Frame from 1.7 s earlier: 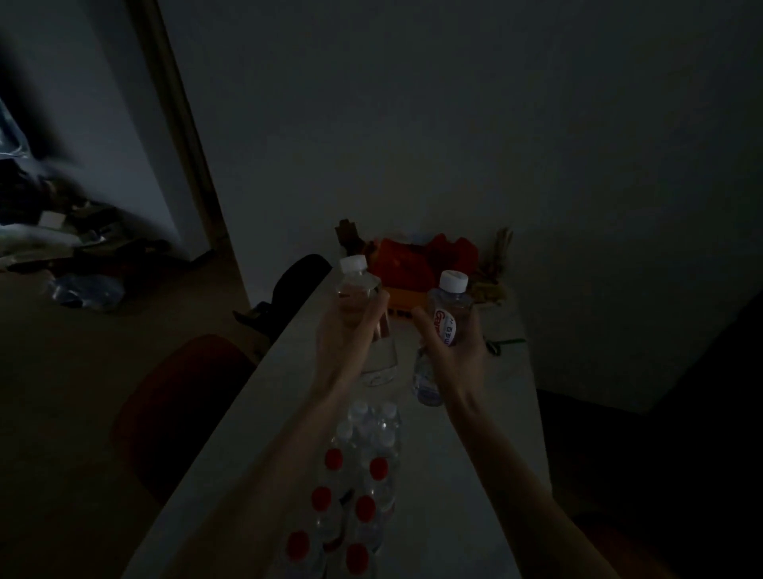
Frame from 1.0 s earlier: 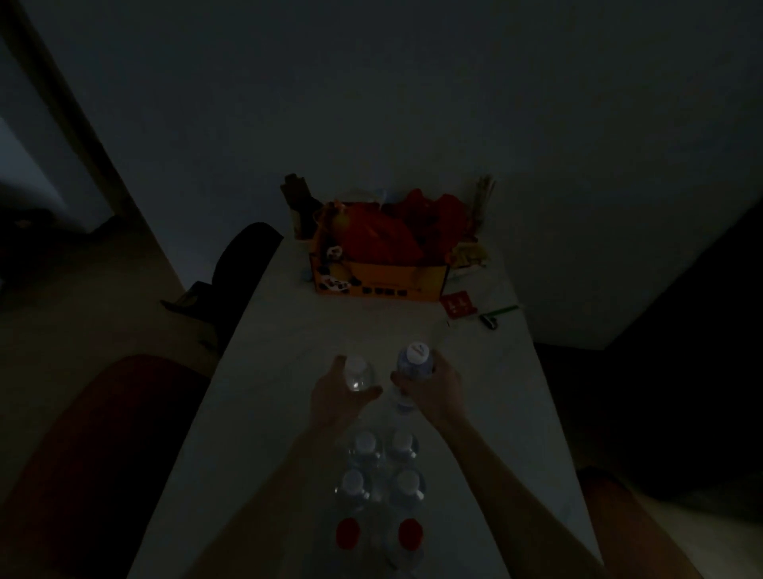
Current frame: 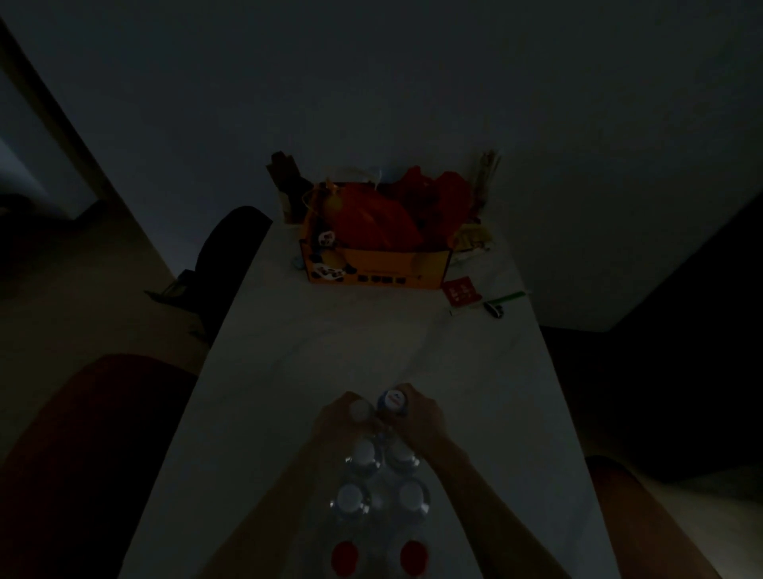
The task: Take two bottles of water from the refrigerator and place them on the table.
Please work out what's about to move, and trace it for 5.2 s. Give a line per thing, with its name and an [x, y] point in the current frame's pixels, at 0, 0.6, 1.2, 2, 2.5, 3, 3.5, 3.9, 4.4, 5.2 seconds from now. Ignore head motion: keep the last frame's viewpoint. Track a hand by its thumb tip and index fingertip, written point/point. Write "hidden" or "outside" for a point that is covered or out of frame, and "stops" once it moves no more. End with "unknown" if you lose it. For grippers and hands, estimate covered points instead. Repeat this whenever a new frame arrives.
clear water bottle with white cap: [362, 417] [362, 418] [356, 456] hidden hidden hidden hidden hidden hidden hidden
left hand: [378, 417]/[366, 421] [381, 426]/[368, 414] [440, 240]/[429, 220] unknown
right hand: [378, 412]/[390, 399] [383, 412]/[394, 396] [528, 265]/[540, 246] unknown

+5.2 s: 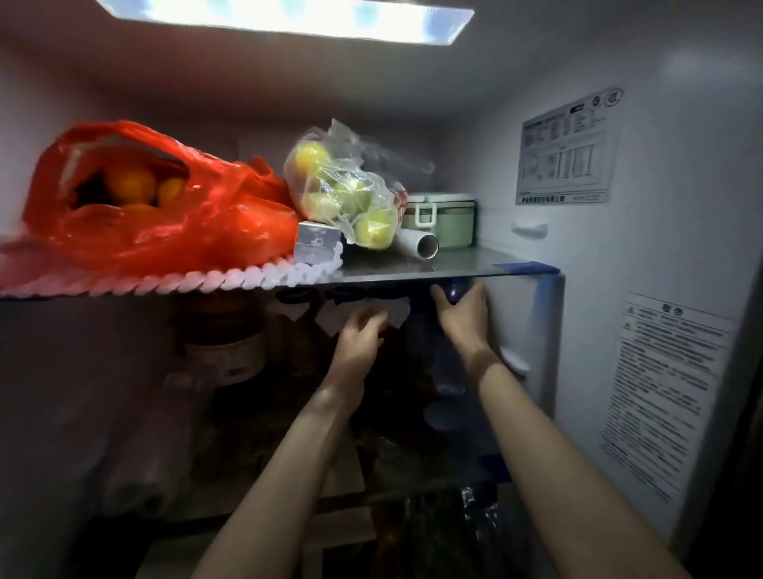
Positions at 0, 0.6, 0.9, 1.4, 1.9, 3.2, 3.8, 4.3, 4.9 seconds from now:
water bottle with blue cap and label: [451, 340] [453, 350] [461, 380] [475, 400] [487, 407] hidden hidden hidden hidden
water bottle with blue cap and label: hidden hidden [439, 334] [447, 356] [411, 389] hidden hidden hidden hidden
left hand: [383, 314]/[386, 307] [423, 273]/[422, 278] [458, 283]/[443, 279] [469, 309]/[453, 309] [431, 310]/[421, 320] unknown
right hand: [431, 286]/[458, 288] [444, 295]/[450, 306] [454, 326]/[462, 325] [463, 336]/[474, 336] [501, 322]/[501, 339] unknown

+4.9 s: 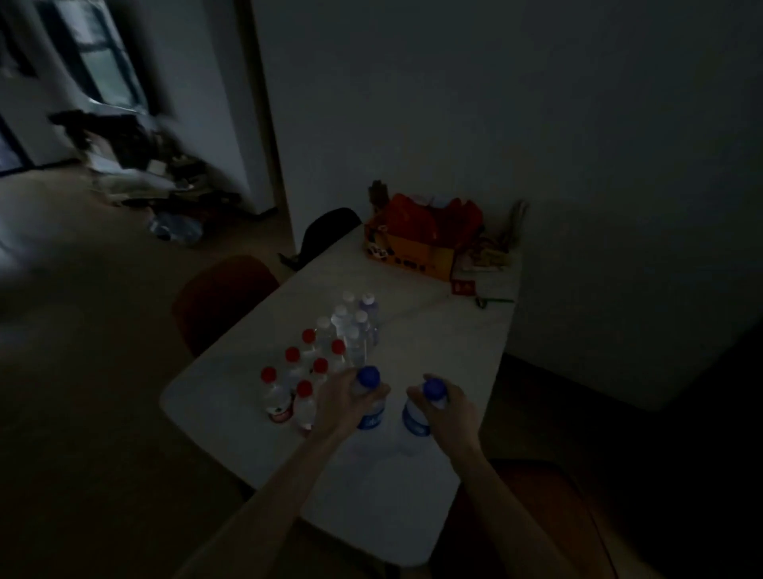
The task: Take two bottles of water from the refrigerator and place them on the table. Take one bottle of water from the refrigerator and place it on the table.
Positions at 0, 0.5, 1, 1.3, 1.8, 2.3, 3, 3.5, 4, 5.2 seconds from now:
water bottle with blue cap and label: [421, 412] [387, 398] [380, 395] stops
water bottle with blue cap and label: [370, 405] [359, 377] [351, 375] [348, 371] [348, 371] [348, 371] hidden hidden hidden hidden
left hand: [392, 382]/[374, 391] [371, 365]/[363, 358] [366, 360]/[365, 362] [374, 349]/[363, 344] [461, 237]/[466, 227] unknown
right hand: [412, 388]/[424, 389] [378, 379]/[389, 382] [370, 377]/[377, 376] [365, 365]/[392, 353] [513, 256]/[524, 248] unknown

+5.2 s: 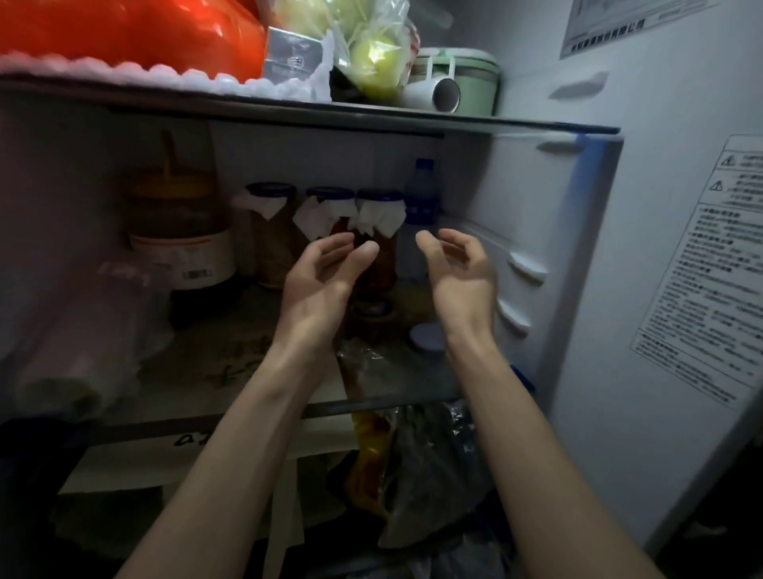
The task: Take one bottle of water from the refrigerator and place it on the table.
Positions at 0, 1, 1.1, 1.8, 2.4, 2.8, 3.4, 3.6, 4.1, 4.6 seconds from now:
water bottle with blue cap and label: [418, 217] [416, 220] [416, 221] [426, 233] [441, 304] hidden hidden hidden hidden hidden
left hand: [374, 244]/[355, 230] [343, 247]/[335, 238] [336, 250]/[329, 239] [386, 252]/[369, 232] [485, 311]/[433, 255] unknown
right hand: [424, 230]/[438, 227] [389, 179]/[415, 188] [393, 177]/[418, 189] [412, 205]/[432, 201] [432, 206]/[445, 203] unknown

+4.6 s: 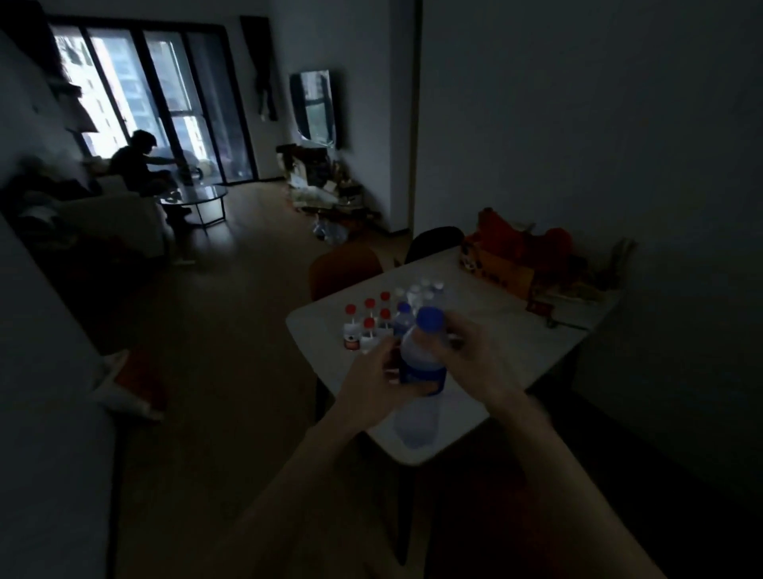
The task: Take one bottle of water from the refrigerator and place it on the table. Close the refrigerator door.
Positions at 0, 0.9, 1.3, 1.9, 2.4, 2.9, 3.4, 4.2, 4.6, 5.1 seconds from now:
water bottle with blue cap and label: [422, 377] [375, 315] [376, 319] [368, 294] [368, 294] hidden hidden hidden hidden hidden
left hand: [438, 379]/[424, 337] [381, 337]/[382, 330] [376, 338]/[380, 335] [422, 204]/[428, 203] [628, 177]/[646, 160] unknown
right hand: [415, 329]/[417, 320] [382, 316]/[383, 317] [379, 319]/[388, 317] [458, 209]/[469, 208] [712, 185]/outside unknown

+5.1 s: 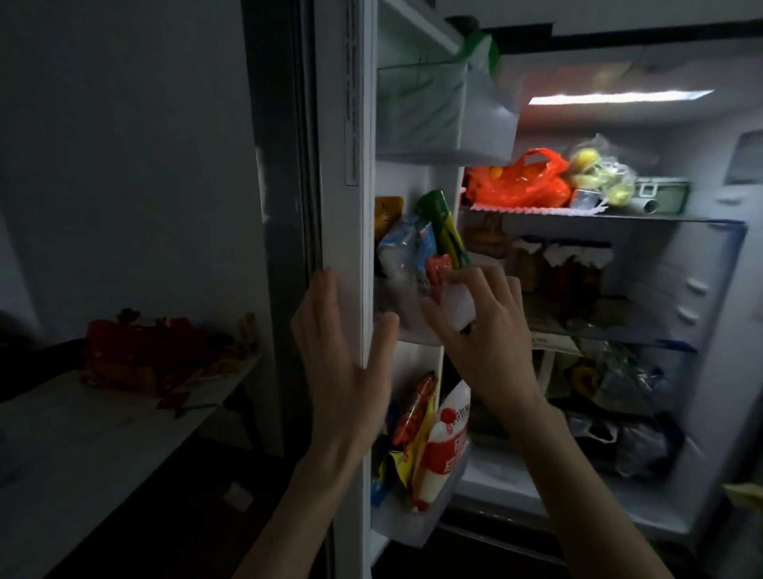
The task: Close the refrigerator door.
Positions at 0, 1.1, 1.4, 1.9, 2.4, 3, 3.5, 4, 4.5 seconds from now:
dark refrigerator door with snack bins: [364, 281] [515, 268] [516, 265] [517, 262] [511, 243] stops
gray refrigerator door with control panel: outside outside outside outside outside outside outside outside [738, 280]
left hand: [397, 315]/[333, 262] [633, 300]/[614, 250] [638, 331]/[614, 251] [608, 328]/[605, 248] outside outside outside outside/[758, 259] [700, 292]/[689, 233]
right hand: [426, 303]/[445, 282] [634, 296]/[645, 259] [627, 271]/[649, 226] [611, 270]/[637, 227] outside outside outside outside [674, 309]/[731, 257]

